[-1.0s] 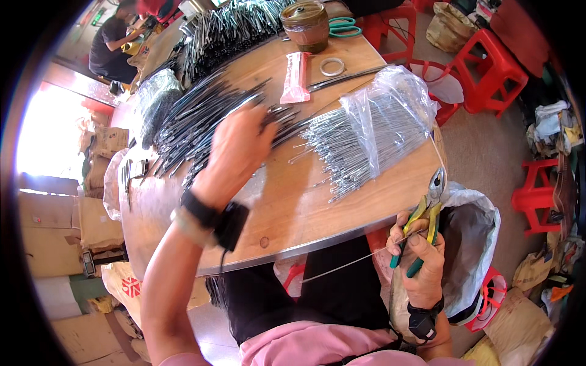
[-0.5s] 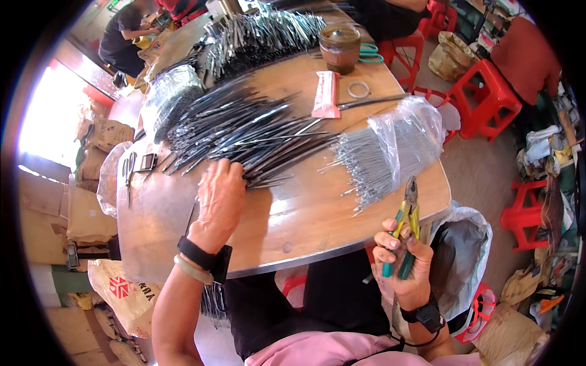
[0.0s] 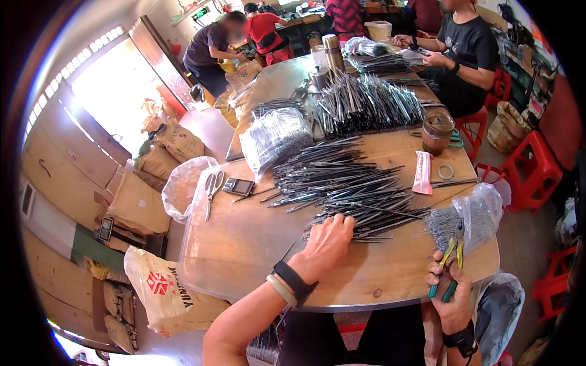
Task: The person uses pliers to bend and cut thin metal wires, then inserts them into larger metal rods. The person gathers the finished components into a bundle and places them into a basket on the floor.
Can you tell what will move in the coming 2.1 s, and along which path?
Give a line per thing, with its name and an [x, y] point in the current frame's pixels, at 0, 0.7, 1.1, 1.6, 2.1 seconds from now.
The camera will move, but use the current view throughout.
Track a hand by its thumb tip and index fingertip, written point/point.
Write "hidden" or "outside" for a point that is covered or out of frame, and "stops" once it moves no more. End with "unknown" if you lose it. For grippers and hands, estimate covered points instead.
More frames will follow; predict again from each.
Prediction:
yellow and green pliers: [452, 254] [464, 256] [471, 260] [446, 272] [400, 292]
thin silver wire: hidden hidden [401, 316] [387, 312] [385, 318]
dark hinged metal rod: hidden [351, 249] [338, 293] [323, 291] [346, 299]
left hand: [340, 234]/[344, 229] [324, 285]/[325, 279] [339, 336]/[350, 320] [359, 324]/[358, 322] [363, 343]/[361, 342]
right hand: [454, 265]/[451, 257] [448, 274]/[449, 267] [454, 290]/[452, 282] [423, 297]/[424, 293] [408, 306]/[404, 296]

